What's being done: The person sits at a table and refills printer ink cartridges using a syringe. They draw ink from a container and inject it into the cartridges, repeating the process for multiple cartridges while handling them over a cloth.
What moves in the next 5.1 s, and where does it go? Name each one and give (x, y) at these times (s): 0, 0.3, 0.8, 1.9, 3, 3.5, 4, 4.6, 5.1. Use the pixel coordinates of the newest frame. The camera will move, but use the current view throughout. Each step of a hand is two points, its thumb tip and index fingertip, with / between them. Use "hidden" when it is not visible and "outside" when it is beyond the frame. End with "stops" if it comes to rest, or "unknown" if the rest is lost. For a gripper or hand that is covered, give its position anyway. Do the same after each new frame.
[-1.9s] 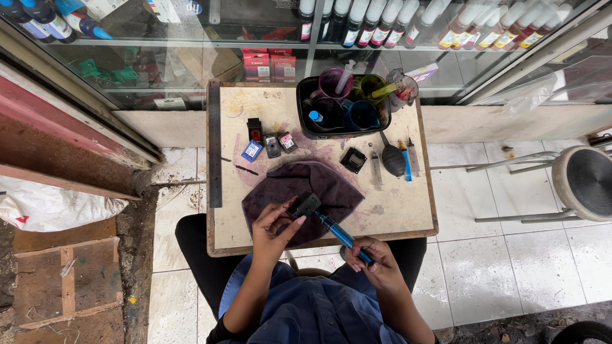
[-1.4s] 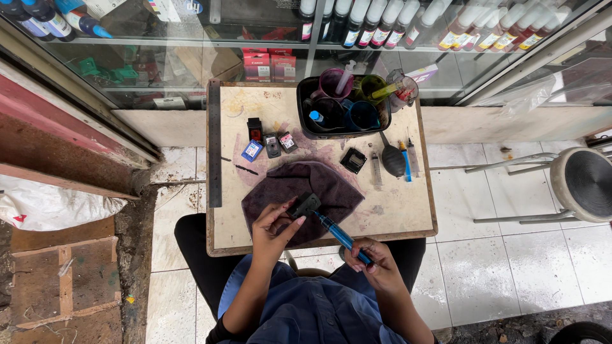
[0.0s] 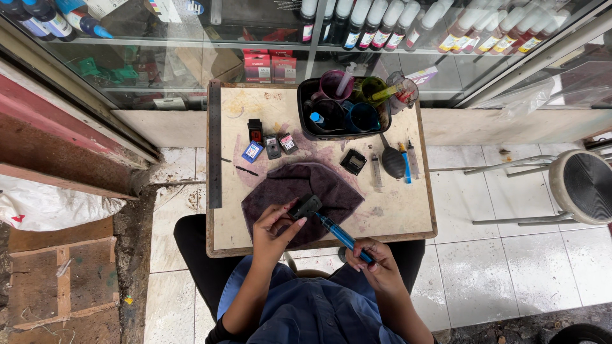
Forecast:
black ink cartridge: (306, 206) (306, 206) (306, 207) (307, 208) (307, 208) (308, 208) (308, 209) (298, 200) (280, 189)
blue syringe: (344, 237) (344, 237) (344, 237) (344, 238) (345, 240) (345, 239) (344, 239) (369, 225) (408, 168)
left hand: (303, 222)/(296, 207) (303, 222)/(296, 207) (303, 222)/(296, 206) (303, 223)/(297, 207) (303, 224)/(297, 209) (304, 224)/(297, 208) (305, 224)/(298, 207) (291, 211)/(287, 192) (285, 199)/(269, 183)
right hand: (370, 265)/(354, 257) (370, 265)/(355, 257) (370, 264)/(355, 257) (370, 265)/(356, 258) (370, 266)/(357, 258) (370, 264)/(358, 257) (370, 262)/(357, 256) (406, 235)/(386, 241) (435, 180)/(420, 170)

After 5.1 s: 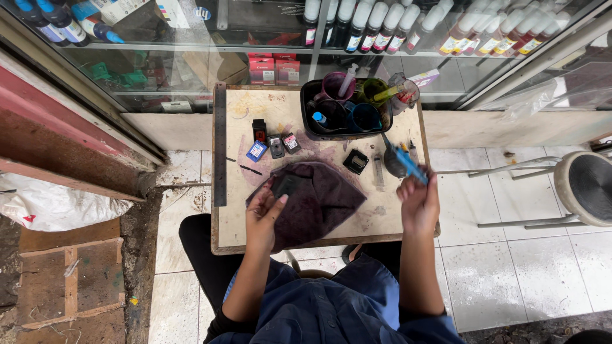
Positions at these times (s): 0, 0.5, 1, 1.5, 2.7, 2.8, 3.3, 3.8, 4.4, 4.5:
black ink cartridge: (284, 187) (235, 184) (230, 143) (250, 151) stops
blue syringe: (409, 164) (377, 121) (381, 124) stops
blue syringe: (320, 118) (320, 118) (320, 118) (320, 118) (320, 118) (320, 118) (320, 118) (320, 118) (337, 107) (338, 106)
ink cartridge with pink and white label: (291, 142) (291, 142) (291, 142) (295, 143) (311, 202) (314, 206) (306, 202) (288, 185) (309, 106) (322, 100)
dark purple cloth: (304, 200) (304, 200) (304, 200) (304, 200) (298, 201) (290, 201) (289, 202) (302, 203) stops
left hand: (288, 197)/(273, 181) (239, 193)/(222, 185) (234, 148)/(222, 147) (252, 152)/(242, 155) (312, 202)/(306, 194) (317, 202)/(307, 197) (308, 198)/(301, 193) (291, 190)/(287, 178) (326, 116)/(310, 102) (331, 110)/(321, 91)
right hand: (436, 177)/(422, 168) (399, 113)/(387, 116) (336, 160)/(336, 159) (291, 153)/(301, 140) (348, 189)/(350, 186) (324, 198)/(324, 203) (322, 210)/(314, 197) (317, 127)/(322, 102) (340, 105)/(343, 95) (340, 100)/(344, 92)

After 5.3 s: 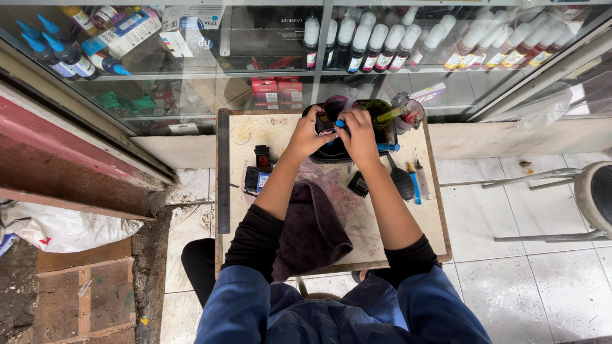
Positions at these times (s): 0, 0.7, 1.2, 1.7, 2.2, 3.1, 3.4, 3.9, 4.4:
blue syringe: (338, 127) (335, 132) (335, 131) (338, 126) (339, 125) (335, 123) (337, 121) (360, 123) (343, 133)
ink cartridge with pink and white label: (324, 124) (323, 124) (324, 122) (325, 123) (324, 122) (322, 120) (323, 120) (295, 157) hidden
left hand: (337, 135)/(327, 114) (338, 137)/(326, 115) (337, 137)/(326, 114) (337, 135)/(327, 112) (337, 134)/(327, 110) (336, 133)/(324, 112) (336, 130)/(325, 111) (305, 151)/(289, 143) (331, 154)/(324, 146)
right hand: (336, 124)/(339, 117) (335, 124)/(340, 120) (337, 122)/(340, 119) (339, 122)/(340, 119) (337, 128)/(339, 118) (332, 119)/(338, 115) (333, 119)/(339, 114) (379, 106)/(379, 107) (342, 123)/(347, 117)

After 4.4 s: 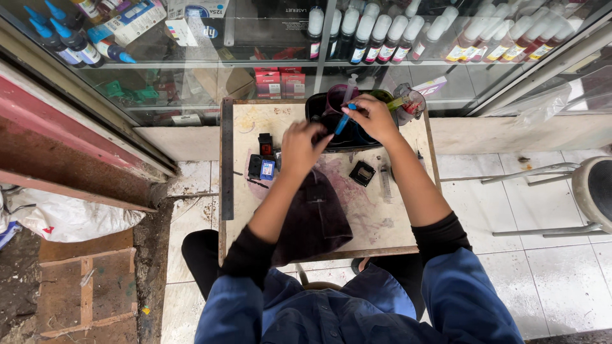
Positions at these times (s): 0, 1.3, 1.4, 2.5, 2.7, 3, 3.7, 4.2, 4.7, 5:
blue syringe: (344, 119) (346, 110) (348, 108) (347, 110) (346, 111) (348, 107) (353, 134) (359, 133) (355, 146) (363, 153)
ink cartridge with pink and white label: hidden hidden hidden hidden hidden hidden (314, 194) (305, 177) (302, 183) (307, 185)
left hand: (332, 140)/(325, 132) (345, 122)/(343, 112) (345, 122)/(342, 112) (342, 128)/(347, 117) (342, 128)/(346, 118) (343, 120)/(342, 101) (322, 200)/(321, 182) (304, 184)/(303, 172) (309, 191)/(301, 175) (315, 195)/(303, 177)
right hand: (344, 109)/(348, 104) (339, 111)/(340, 97) (340, 110)/(340, 101) (340, 104)/(339, 104) (340, 104)/(338, 104) (345, 104)/(345, 95) (359, 128)/(357, 127) (375, 135)/(364, 130) (370, 151)/(361, 142) (380, 160)/(368, 150)

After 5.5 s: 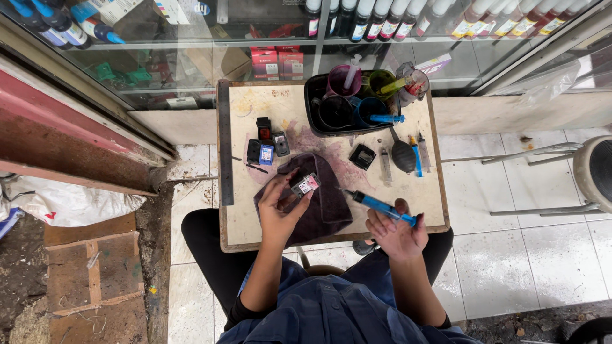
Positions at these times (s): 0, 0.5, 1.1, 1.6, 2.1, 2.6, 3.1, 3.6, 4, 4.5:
blue syringe: (381, 205) (377, 219) (375, 219) (370, 225) stops
ink cartridge with pink and white label: (304, 183) (308, 192) (310, 194) stops
left hand: (313, 194)/(296, 173) (314, 204)/(298, 181) (316, 207)/(301, 185) (317, 207)/(300, 185) (313, 206)/(296, 186) (313, 207)/(297, 187) stops
right hand: (425, 216)/(401, 210) (419, 231)/(397, 229) (416, 230)/(395, 228) (408, 239)/(382, 228) (404, 242)/(385, 238) (407, 240)/(390, 239) (406, 240)/(391, 240) (407, 238)/(392, 239) (403, 236)/(389, 238) (407, 239)/(391, 241)

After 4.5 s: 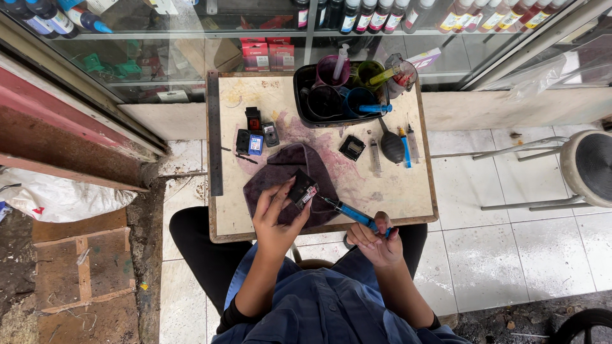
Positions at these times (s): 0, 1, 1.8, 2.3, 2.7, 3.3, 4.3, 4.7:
blue syringe: (360, 217) (395, 124) (331, 87) (328, 84) (327, 84) (327, 83) stops
ink cartridge with pink and white label: (303, 190) (302, 185) (295, 169) stops
left hand: (308, 203)/(291, 182) (309, 191)/(297, 181) (322, 105)/(315, 87) (330, 94)/(327, 84) (328, 93)/(322, 87) stops
right hand: (398, 231)/(383, 233) (414, 120)/(403, 110) (325, 82)/(332, 71) (324, 85)/(329, 73) (324, 82)/(327, 74) (323, 79)/(329, 75) (321, 75)/(329, 71) (322, 75)/(328, 70)

